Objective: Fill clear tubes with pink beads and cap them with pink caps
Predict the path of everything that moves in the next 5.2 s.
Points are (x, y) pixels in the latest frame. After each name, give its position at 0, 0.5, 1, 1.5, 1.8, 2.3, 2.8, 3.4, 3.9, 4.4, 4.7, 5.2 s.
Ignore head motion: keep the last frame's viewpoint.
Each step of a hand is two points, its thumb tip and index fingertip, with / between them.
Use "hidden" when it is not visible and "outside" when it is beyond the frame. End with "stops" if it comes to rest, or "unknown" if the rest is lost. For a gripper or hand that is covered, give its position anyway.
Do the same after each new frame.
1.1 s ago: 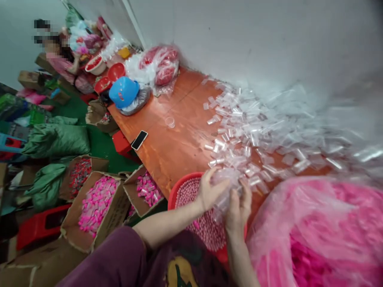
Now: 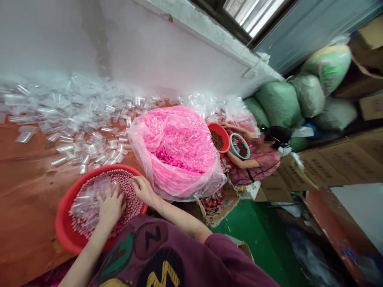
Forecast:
red basin of pink beads: (103, 207) (103, 194) stops
bunch of clear tubes: (91, 203) (81, 197) stops
clear plastic tube: hidden hidden hidden (107, 202) (108, 198) (110, 200) (116, 196) (113, 201) (119, 199) (116, 201) (115, 201) (114, 197)
left hand: (121, 200)/(122, 196) (102, 207)/(105, 200) (111, 207)/(114, 208) (111, 201)/(108, 194) (111, 197)/(111, 193) (111, 199)/(115, 193) (117, 196)/(118, 194) (115, 201)/(117, 200) (122, 198)/(121, 199) (115, 192)/(118, 193) (117, 198)/(117, 194) (120, 193)/(116, 191)
right hand: (130, 184)/(125, 182) (126, 190)/(122, 189) (121, 182)/(120, 184) (113, 200)/(113, 193) (114, 199)/(109, 190) (114, 203)/(109, 196) (119, 202)/(117, 198) (118, 203)/(114, 205) (120, 203)/(120, 204) (160, 157)/(156, 151) (159, 157)/(157, 152) unknown

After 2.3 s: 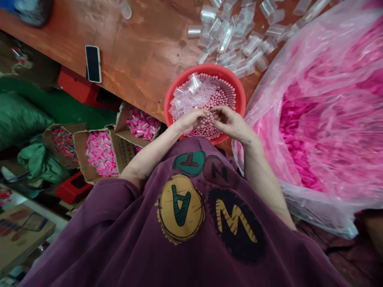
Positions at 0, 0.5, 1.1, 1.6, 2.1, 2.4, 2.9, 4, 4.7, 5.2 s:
clear plastic tube: (204, 116) (209, 117) (209, 118) (216, 121) (209, 120) (209, 119) (212, 115) (210, 115) (213, 125) (208, 123)
pink cap: hidden hidden hidden hidden hidden hidden hidden (219, 115) (217, 119) (210, 117)
left hand: (205, 115)/(211, 114) (210, 117)/(213, 116) (206, 121)/(207, 120) (212, 123)/(210, 123) (211, 112)/(211, 116) (210, 119)/(211, 116) (218, 117)/(215, 113) (223, 115)/(220, 115) (223, 119)/(219, 122) (206, 115)/(206, 121)
right hand: (207, 121)/(206, 111) (209, 124)/(210, 119) (204, 124)/(201, 122) (206, 125)/(205, 126) (283, 120)/(290, 108) (278, 119)/(283, 110) unknown

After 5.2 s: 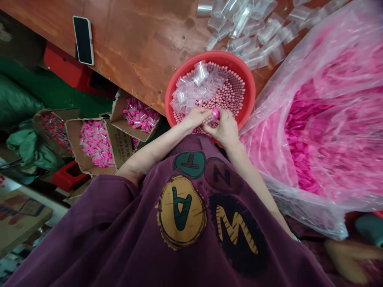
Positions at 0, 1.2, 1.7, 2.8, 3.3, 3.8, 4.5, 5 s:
clear plastic tube: (212, 120) (223, 104) (224, 100) stops
pink cap: (215, 113) (223, 95) (223, 92) stops
clear plastic tube: hidden (198, 116) (200, 111) (218, 116) (226, 114) (214, 117) (227, 109) (230, 111)
pink cap: hidden hidden hidden (302, 130) (238, 109) (239, 115) (240, 106) (238, 108)
left hand: (211, 110)/(210, 117) (198, 121)/(199, 123) (198, 119)/(201, 120) (222, 116)/(232, 115) (225, 108)/(235, 114) (220, 120)/(218, 120) (230, 113)/(229, 107) (238, 110)/(230, 109)
right hand: (205, 123)/(214, 109) (216, 107)/(218, 99) (213, 120)/(212, 117) (298, 125)/(308, 127) (241, 111)/(239, 109) (241, 115)/(240, 117) (240, 110)/(240, 101) (239, 112)/(233, 109)

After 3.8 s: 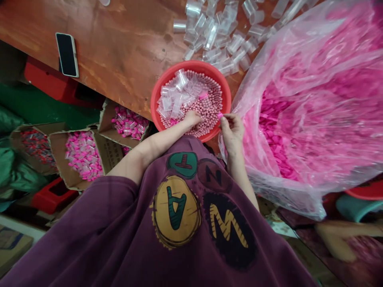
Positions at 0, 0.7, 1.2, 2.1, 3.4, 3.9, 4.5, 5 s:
clear plastic tube: (199, 119) (209, 111) (210, 112) (207, 121) (209, 103) stops
pink cap: (220, 116) (218, 107) (217, 109) (209, 115) (212, 97) stops
left hand: (205, 122)/(203, 122) (210, 113)/(210, 108) (216, 110)/(210, 110) (211, 116)/(209, 114) (176, 121)/(181, 120) (178, 122)/(183, 123) (181, 122)/(188, 115) (189, 118)/(191, 120)
right hand: (221, 114)/(220, 117) (218, 109)/(217, 102) (217, 111)/(213, 109) (193, 127)/(207, 111) (181, 119)/(181, 111) (192, 123)/(191, 114) (189, 123)/(187, 112) (197, 130)/(193, 130)

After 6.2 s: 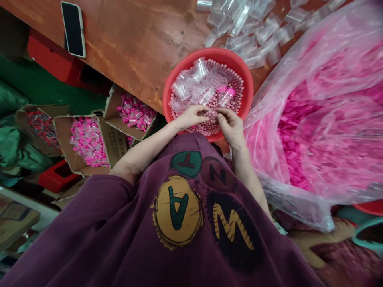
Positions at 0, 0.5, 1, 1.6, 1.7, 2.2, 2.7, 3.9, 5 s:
clear plastic tube: (210, 114) (205, 112) (188, 103) (188, 102) (188, 102) (199, 106) (205, 108) (210, 107) (210, 111)
pink cap: hidden hidden (190, 120) (190, 118) (191, 119) (216, 108) (212, 104) (214, 104) (214, 107)
left hand: (209, 120)/(212, 113) (207, 116)/(208, 115) (192, 101)/(193, 99) (193, 97)/(193, 97) (192, 96)/(192, 97) (203, 105)/(199, 104) (209, 108)/(208, 105) (215, 106)/(214, 103) (221, 108)/(218, 106)
right hand: (215, 113)/(212, 111) (205, 120)/(208, 117) (188, 122)/(189, 119) (191, 123)/(190, 120) (190, 122)/(189, 120) (212, 110)/(212, 104) (213, 108)/(209, 103) (220, 107)/(217, 105) (219, 116)/(219, 108)

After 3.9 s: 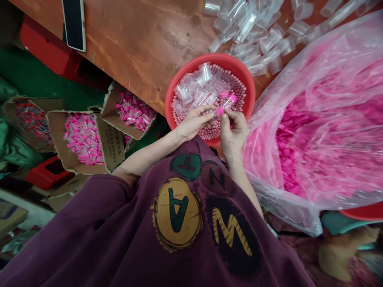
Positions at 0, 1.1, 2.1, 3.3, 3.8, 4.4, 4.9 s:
clear plastic tube: (213, 112) (213, 117) (218, 126) (233, 106) (230, 101) hidden hidden
pink cap: (220, 112) (222, 116) (223, 118) (238, 100) (238, 96) stops
clear plastic tube: hidden hidden hidden hidden (193, 104) (197, 119) (192, 111)
left hand: (217, 111)/(217, 108) (224, 114)/(221, 111) (223, 120)/(223, 120) (188, 113)/(192, 110) (197, 109)/(198, 105) (197, 122)/(198, 120) (195, 118)/(197, 113)
right hand: (224, 113)/(220, 110) (222, 122)/(222, 113) (202, 129)/(218, 116) (214, 116)/(228, 101) (206, 124)/(203, 122) (204, 103)/(203, 109) (197, 104)/(201, 107)

